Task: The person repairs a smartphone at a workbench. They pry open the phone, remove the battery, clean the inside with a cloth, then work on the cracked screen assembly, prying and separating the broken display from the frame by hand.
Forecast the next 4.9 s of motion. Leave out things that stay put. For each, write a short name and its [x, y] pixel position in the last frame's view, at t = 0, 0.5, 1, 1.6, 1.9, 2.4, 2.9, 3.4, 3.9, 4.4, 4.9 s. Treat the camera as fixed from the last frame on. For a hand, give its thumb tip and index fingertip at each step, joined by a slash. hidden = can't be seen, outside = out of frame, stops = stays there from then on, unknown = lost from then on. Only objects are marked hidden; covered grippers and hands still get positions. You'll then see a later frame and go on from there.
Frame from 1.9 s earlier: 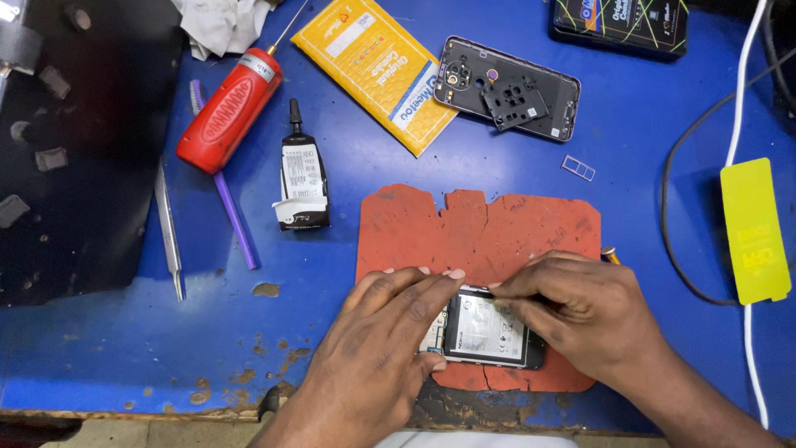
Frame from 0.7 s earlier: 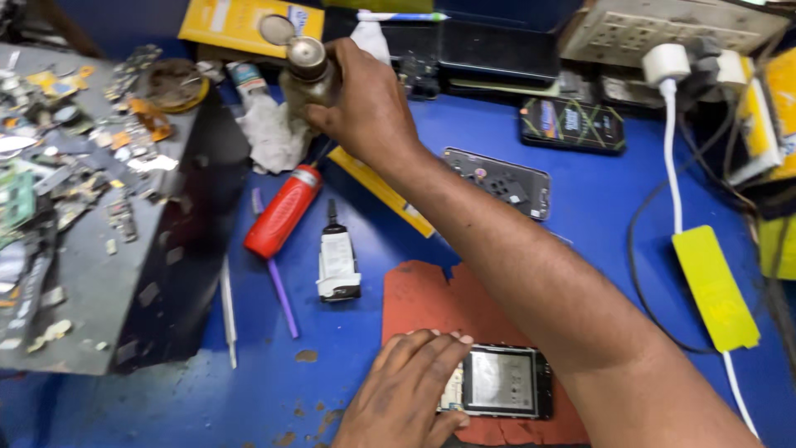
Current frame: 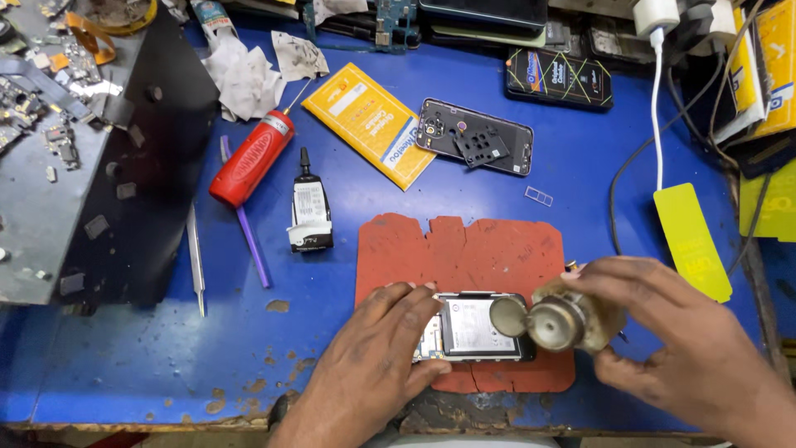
solvent bottle with metal flip cap: [572, 319] [557, 327] [554, 332] [553, 333] [575, 324] [598, 324] [585, 338] [581, 354] [586, 358] [584, 359] [569, 354]
right hand: [595, 350]/[574, 273] [589, 358]/[541, 292] [592, 360]/[541, 297] [585, 362]/[539, 299] [609, 356]/[567, 287] [631, 354]/[601, 279] [620, 373]/[574, 304] [620, 386]/[571, 326] [623, 383]/[574, 328] [621, 384]/[573, 326] [611, 386]/[556, 322]

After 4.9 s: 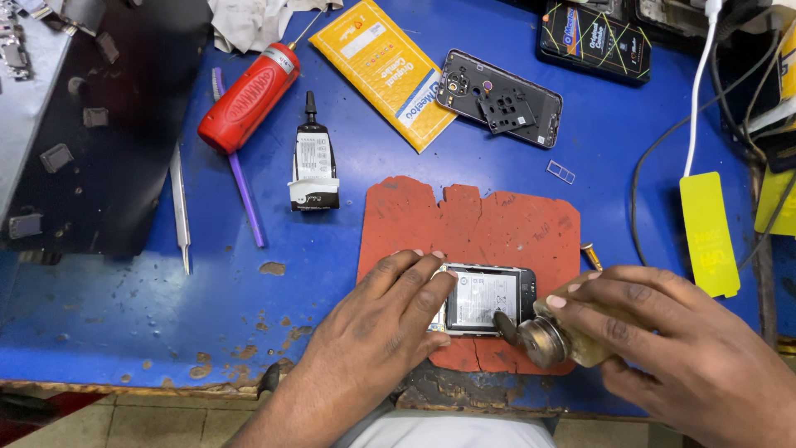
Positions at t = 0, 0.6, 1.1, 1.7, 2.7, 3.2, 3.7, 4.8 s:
solvent bottle with metal flip cap: [566, 333] [551, 328] [562, 334] [543, 334] [596, 302] [576, 292] [557, 285] [622, 261]
left hand: [444, 349]/[445, 274] [442, 344]/[446, 279] [439, 330]/[445, 292] [439, 334]/[446, 292] [447, 336]/[444, 288] [449, 341]/[440, 292] stops
right hand: [603, 368]/[558, 301] [586, 359]/[539, 294] [604, 364]/[553, 301] [579, 361]/[530, 297] [626, 334]/[598, 264] [607, 327]/[570, 253] [587, 313]/[556, 248] [629, 295]/[633, 212]

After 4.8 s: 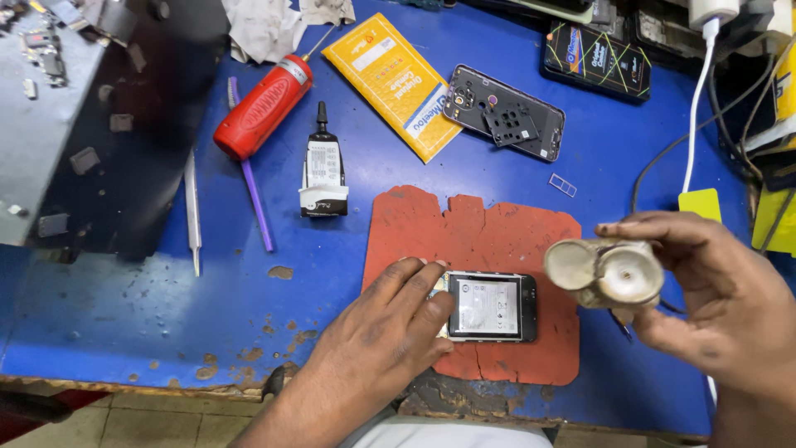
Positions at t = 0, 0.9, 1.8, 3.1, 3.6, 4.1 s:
solvent bottle with metal flip cap: [622, 276] [326, 68] outside outside stops
left hand: [448, 353]/[444, 299] [444, 354]/[450, 294] [443, 357]/[446, 300] [433, 349]/[423, 281] [440, 351]/[431, 287] [440, 356]/[435, 291]
right hand: [628, 309]/[633, 229] [344, 109]/[357, 44] [279, 12]/outside [493, 299]/[493, 276] [482, 298]/[481, 275] [485, 299]/[480, 278]

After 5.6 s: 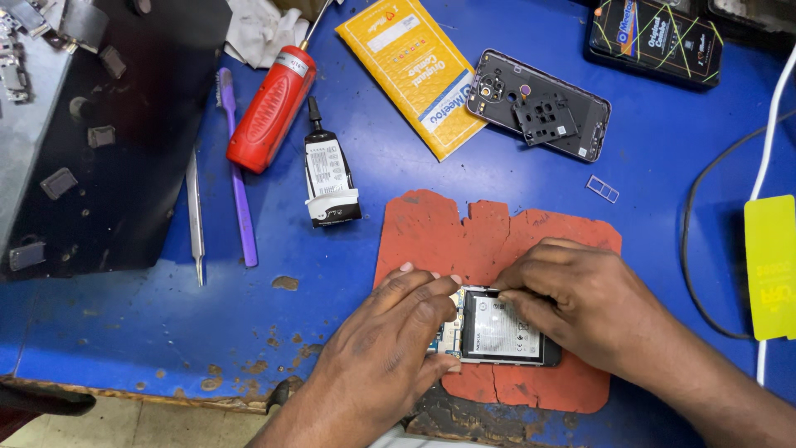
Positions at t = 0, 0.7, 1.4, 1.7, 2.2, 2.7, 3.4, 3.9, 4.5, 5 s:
small thin metal pry blade: [490, 292] [481, 290] [482, 291] [481, 290] [484, 289] [500, 292] [503, 293] [515, 295] stops
right hand: [509, 305]/[504, 290] [502, 314]/[495, 289] [500, 303]/[491, 285] [500, 299]/[490, 283] [508, 318]/[500, 291] [522, 318]/[516, 295] [522, 317]/[523, 298] [532, 312]/[526, 291] [529, 316]/[527, 297] [523, 307]/[516, 286]

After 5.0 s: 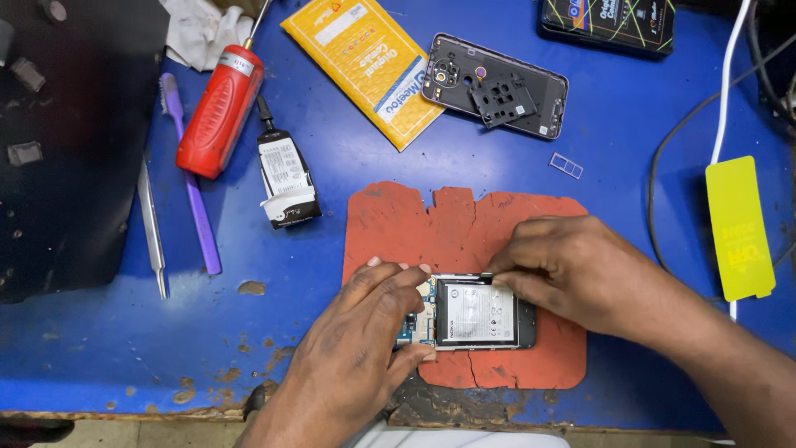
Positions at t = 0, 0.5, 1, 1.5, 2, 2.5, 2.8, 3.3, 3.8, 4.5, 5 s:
small thin metal pry blade: [486, 277] [468, 278] [467, 276] [454, 281] [454, 279] [458, 274] [459, 279] [492, 341] [488, 344] [487, 344] [471, 346]
right hand: [497, 289]/[490, 269] [492, 300]/[483, 281] [485, 287]/[474, 269] [470, 298]/[467, 280] [472, 291]/[466, 274] [473, 281]/[463, 266] [476, 288]/[470, 271] [516, 363]/[502, 331] [507, 364]/[496, 334] [509, 368]/[497, 335] [497, 367]/[485, 337]

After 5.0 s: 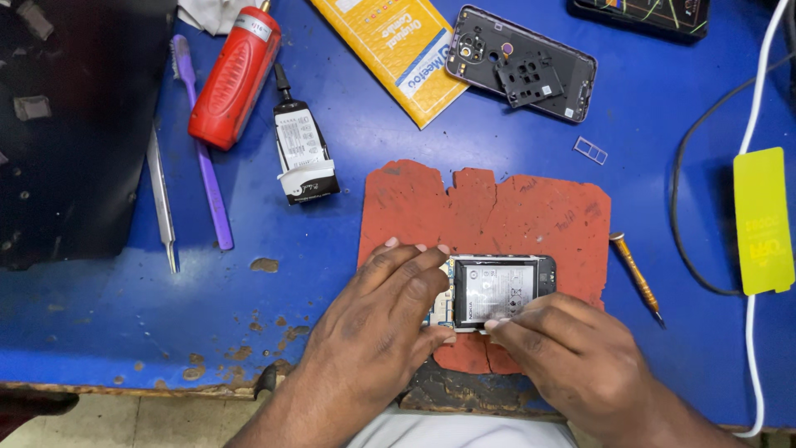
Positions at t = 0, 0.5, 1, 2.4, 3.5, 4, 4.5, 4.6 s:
small thin metal pry blade: [485, 331] [474, 333] [472, 337] [469, 334] [480, 331] [478, 338] stops
left hand: [453, 337]/[442, 275] [453, 341]/[440, 274] [453, 339]/[439, 274] [450, 336]/[439, 262] [452, 336]/[441, 270] [451, 338]/[442, 267] [448, 335]/[440, 258] [451, 336]/[439, 261]
right hand: [511, 353]/[502, 322] [499, 357]/[491, 324] [500, 358]/[490, 329] [497, 360]/[488, 332] [508, 353]/[497, 326] [506, 361]/[495, 330] [504, 369]/[493, 333] [501, 372]/[492, 336]

